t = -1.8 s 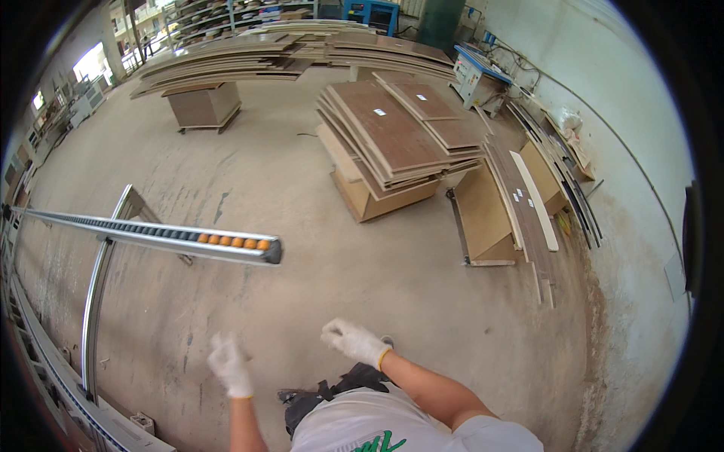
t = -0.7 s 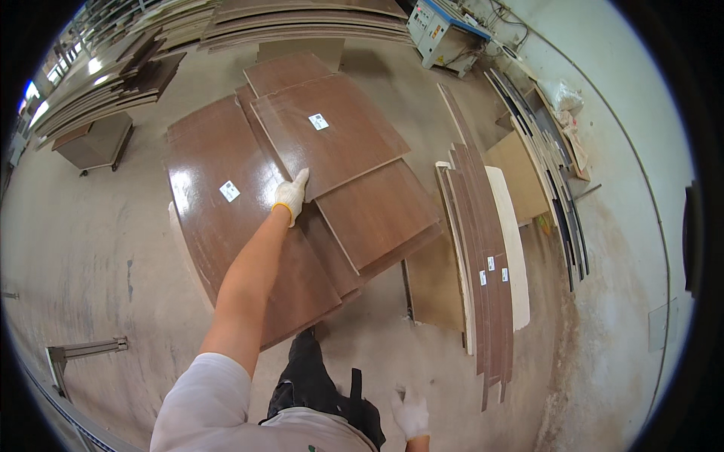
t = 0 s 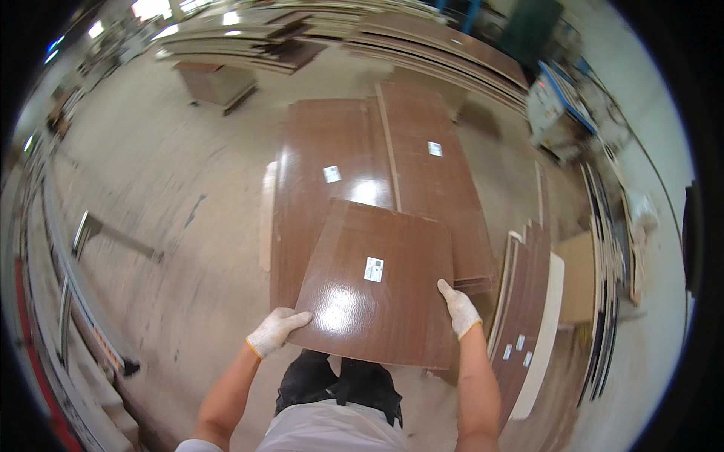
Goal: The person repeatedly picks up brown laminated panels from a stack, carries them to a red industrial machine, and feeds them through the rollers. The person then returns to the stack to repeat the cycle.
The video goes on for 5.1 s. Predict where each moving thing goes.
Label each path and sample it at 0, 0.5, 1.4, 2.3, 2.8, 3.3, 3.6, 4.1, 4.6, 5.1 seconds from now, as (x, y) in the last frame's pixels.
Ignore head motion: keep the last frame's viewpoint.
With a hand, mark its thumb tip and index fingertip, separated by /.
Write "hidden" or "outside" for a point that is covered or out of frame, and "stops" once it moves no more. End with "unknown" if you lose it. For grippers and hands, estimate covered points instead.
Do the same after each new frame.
small square brown laminated panel: (373, 282) (199, 345) hidden hidden (73, 440) (60, 421) hidden hidden hidden hidden
long brown laminated panel: (436, 175) (436, 175) (436, 175) (436, 175) (436, 175) (436, 175) (436, 175) (436, 175) (436, 175) (358, 134)
left hand: (307, 315)/(306, 328) (210, 400)/(206, 381) unknown
right hand: (440, 284)/(442, 288) (315, 333)/(319, 320) outside outside/(105, 444) (83, 424)/(83, 417) (76, 419)/(79, 419) (98, 443)/(101, 441) (252, 408)/(267, 398) (359, 393)/(373, 390) (415, 275)/(430, 267)

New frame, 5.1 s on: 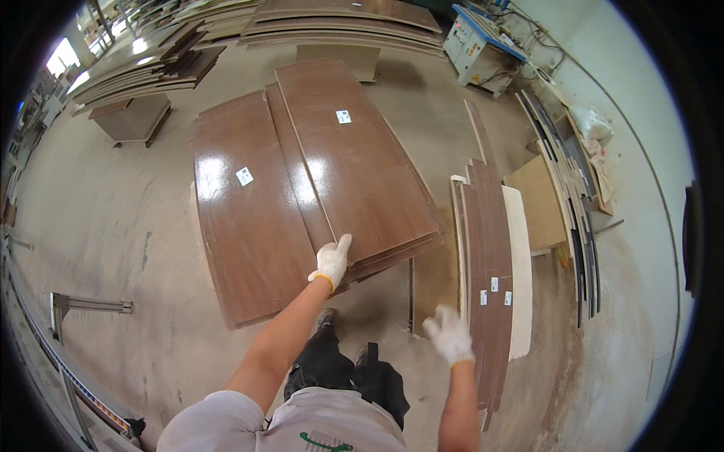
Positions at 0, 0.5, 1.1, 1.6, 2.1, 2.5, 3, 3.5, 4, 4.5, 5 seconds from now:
long brown laminated panel: (353, 164) (325, 237) (285, 407) outside hidden hidden outside outside stops
bunch of long narrow brown strips: (506, 288) (506, 288) (506, 288) (506, 288) (506, 288) (506, 288) (506, 288) (506, 288) (506, 288) (506, 288) (484, 299)
left hand: (348, 237)/(343, 255) (278, 358)/(287, 356) outside outside outside outside outside outside outside outside (359, 434)/(343, 437)
right hand: (430, 320)/(443, 306) (379, 270)/(366, 267) (345, 266)/(323, 264) outside/(186, 433) outside outside outside outside outside (439, 420)/(457, 406) (465, 389)/(487, 374)

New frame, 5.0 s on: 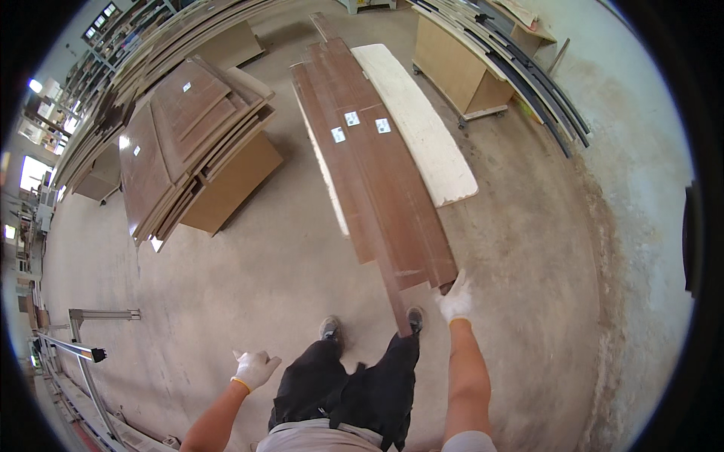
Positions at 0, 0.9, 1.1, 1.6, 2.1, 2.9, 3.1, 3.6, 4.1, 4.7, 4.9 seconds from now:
bunch of long narrow brown strips: (396, 158) (469, 164) (453, 166) (461, 164) (464, 243) (388, 350) (377, 303) (320, 346) (178, 431) outside outside
left hand: (281, 358)/(269, 364) (462, 235)/(455, 217) (441, 201)/(435, 189) (434, 192)/(426, 183) (490, 318)/(482, 312) (404, 441)/(393, 426) (386, 446)/(373, 434) outside outside outside outside
right hand: (436, 296)/(464, 269) (521, 297)/(537, 272) (494, 297)/(512, 274) (495, 291)/(514, 268) (487, 356)/(486, 352) (421, 404)/(409, 408) (384, 236)/(365, 247) (294, 248)/(276, 244) (111, 422)/(113, 415) (110, 437)/(114, 441) (117, 435)/(121, 436)

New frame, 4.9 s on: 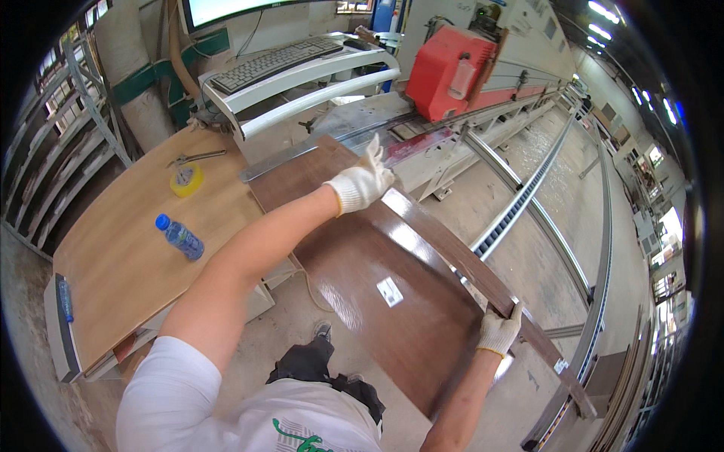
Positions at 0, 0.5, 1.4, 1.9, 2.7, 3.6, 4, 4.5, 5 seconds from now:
long brown laminated panel: (379, 282) (379, 282) (357, 274) (371, 273) (385, 239) (373, 215) (370, 210) (377, 200) (398, 184)
bunch of long narrow brown strips: (452, 251) (450, 235) (423, 217) (434, 225) (445, 207) (431, 189) (424, 187) (427, 185) (440, 179)
left hand: (382, 181)/(379, 174) (405, 178)/(407, 161) (296, 249)/(287, 260) (328, 264)/(322, 269) (340, 241)/(337, 244) (340, 234)/(334, 234) (336, 231)/(330, 230) (339, 226)/(336, 229) (359, 220)/(349, 225)
right hand: (522, 302)/(515, 296) (490, 292)/(501, 269) (430, 235)/(442, 205) (436, 209)/(430, 215) (432, 195)/(429, 202) (430, 192)/(427, 200) (426, 185)/(424, 193) (429, 183)/(427, 192) (443, 176)/(440, 185)

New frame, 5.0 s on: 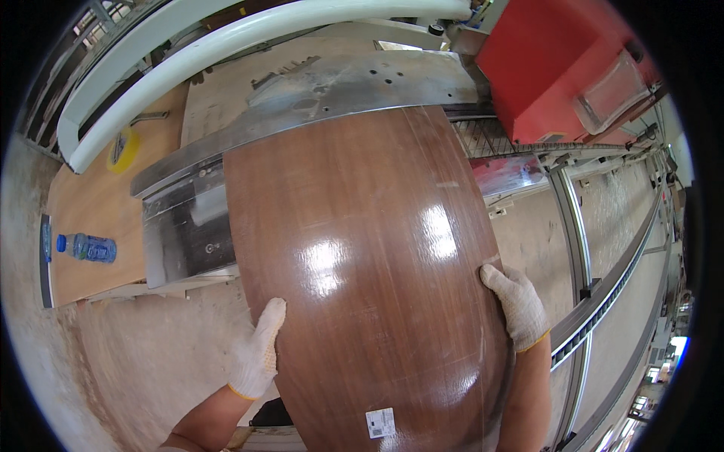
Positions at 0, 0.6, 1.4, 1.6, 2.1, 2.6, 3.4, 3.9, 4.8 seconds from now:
long brown laminated panel: (362, 288) (553, 231) (664, 224) (656, 229) (652, 228) (682, 245) hidden hidden hidden
bunch of long narrow brown strips: (482, 258) (529, 241) (589, 237) (596, 239) (608, 235) (653, 264) (653, 264) (653, 264) hidden
left hand: (278, 306)/(278, 289) (364, 283)/(364, 271) (518, 219)/(505, 223) (537, 210)/(527, 211) (570, 192)/(560, 196) (588, 176)/(569, 191) outside outside outside
right hand: (484, 270)/(475, 270) (537, 244)/(525, 249) (590, 207)/(580, 214) (598, 200)/(588, 206) (610, 190)/(613, 196) (619, 282)/(626, 273) outside outside outside

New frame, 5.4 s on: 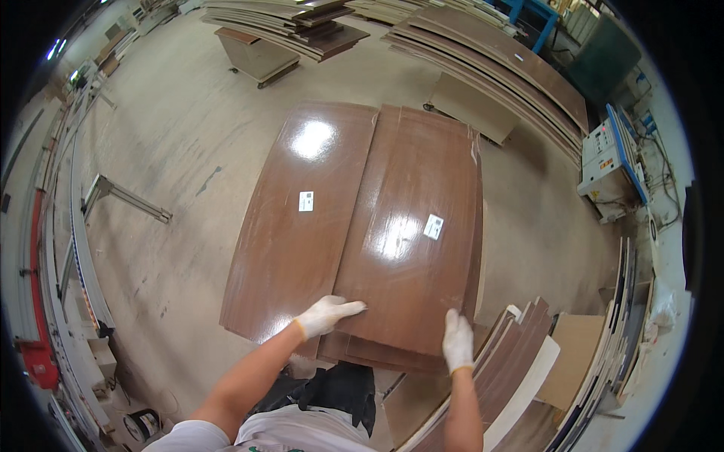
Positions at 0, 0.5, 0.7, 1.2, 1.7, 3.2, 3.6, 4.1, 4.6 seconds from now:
medium brown laminated panel: (413, 232) (276, 333) (222, 291) (76, 360) (79, 397) hidden hidden hidden hidden
pair of narrow brown laminated strips: (489, 367) (489, 367) (489, 367) (489, 367) (489, 367) (489, 367) (489, 367) (421, 374) (415, 394)
left hand: (361, 306)/(351, 317) (167, 316)/(180, 328) (137, 371)/(155, 370) (98, 414)/(92, 411) (92, 428)/(90, 426) (177, 434)/(179, 433) outside/(330, 450) (375, 447)/(365, 440) outside
right hand: (452, 312)/(451, 324) (350, 325)/(334, 310) (239, 344)/(242, 319) (70, 359)/(69, 343) (90, 371)/(90, 368) outside outside outside outside

